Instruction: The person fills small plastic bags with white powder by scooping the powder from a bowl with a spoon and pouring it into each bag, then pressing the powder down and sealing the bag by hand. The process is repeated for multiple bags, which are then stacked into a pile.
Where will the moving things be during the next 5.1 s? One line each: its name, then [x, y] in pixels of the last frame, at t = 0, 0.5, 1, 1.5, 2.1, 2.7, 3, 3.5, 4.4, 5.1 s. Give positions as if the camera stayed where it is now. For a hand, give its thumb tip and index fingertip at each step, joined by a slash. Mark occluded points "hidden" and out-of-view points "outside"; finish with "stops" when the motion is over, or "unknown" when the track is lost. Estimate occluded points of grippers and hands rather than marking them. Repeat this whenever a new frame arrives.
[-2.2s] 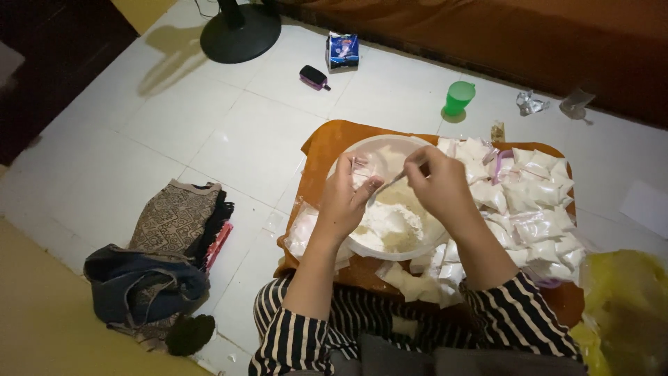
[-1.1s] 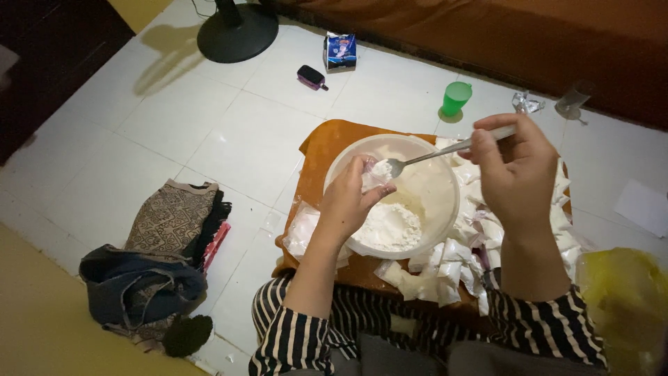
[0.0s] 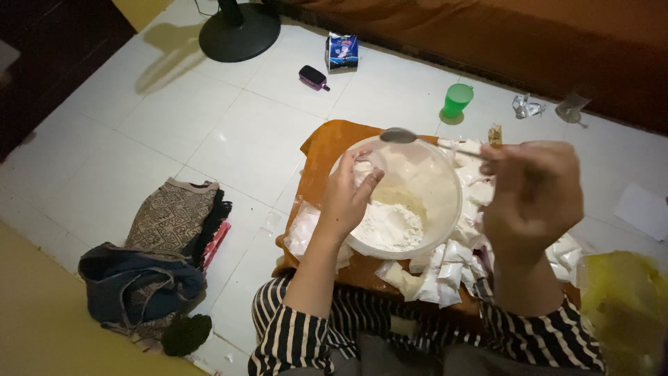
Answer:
long metal spoon: [451, 148] [420, 167] [402, 210] [412, 166] [467, 144] [428, 169] [410, 179] [464, 148] [433, 160] [404, 215]
small clear plastic bag of white powder: [366, 169] [361, 169] [359, 170] [358, 170] [375, 179] [378, 177] [376, 177] [368, 169] [359, 172] [360, 175]
left hand: [379, 170]/[371, 152] [374, 166]/[365, 157] [373, 168]/[364, 160] [372, 166]/[359, 158] [391, 188]/[373, 173] [395, 193]/[380, 174] [397, 188]/[380, 172] [377, 176]/[370, 162] [374, 174]/[367, 145] [373, 177]/[360, 141]
right hand: [506, 149]/[511, 152] [436, 156]/[433, 150] [401, 196]/[403, 195] [434, 151]/[431, 150] [515, 124]/[508, 124] [443, 155]/[436, 156] [422, 174]/[412, 172] [489, 149]/[494, 147] [452, 151]/[444, 153] [403, 201]/[403, 196]

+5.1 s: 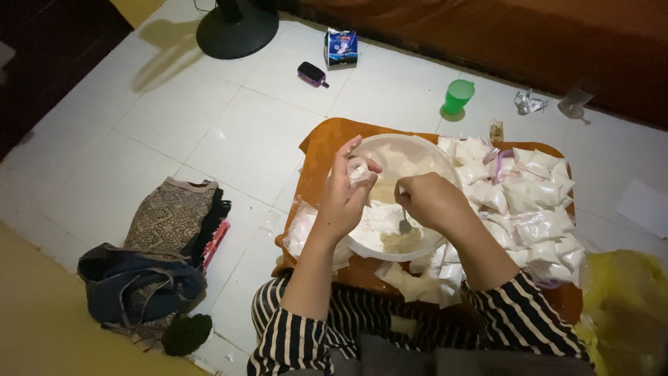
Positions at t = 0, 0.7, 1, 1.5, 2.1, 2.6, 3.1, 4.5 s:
long metal spoon: [404, 213] hidden hidden hidden [419, 233] [419, 233] [419, 233] hidden
small clear plastic bag of white powder: [359, 172] [360, 170] [360, 171] [369, 166] [383, 169] [386, 169] [383, 173] [378, 166]
left hand: [372, 174]/[359, 138] [372, 172]/[360, 140] [374, 172]/[361, 140] [380, 178]/[368, 139] [387, 177]/[382, 166] [382, 174]/[384, 177] [380, 176]/[382, 179] [382, 194]/[385, 173]
right hand: [402, 199]/[402, 194] [422, 224]/[423, 217] [419, 226]/[424, 218] [387, 183]/[388, 160] [402, 169]/[397, 171] [402, 172]/[400, 175] [403, 181]/[405, 169] [395, 188]/[392, 175]

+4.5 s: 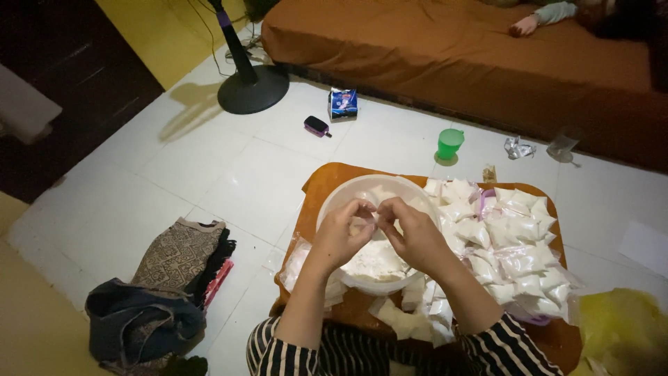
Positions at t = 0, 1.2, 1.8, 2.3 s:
left hand: [371, 232]/[374, 213] [366, 220]/[357, 204] [370, 230]/[362, 211] [368, 223]/[356, 212]
right hand: [383, 227]/[380, 215] [392, 214]/[395, 207] [383, 227]/[376, 215] [395, 218]/[390, 208]

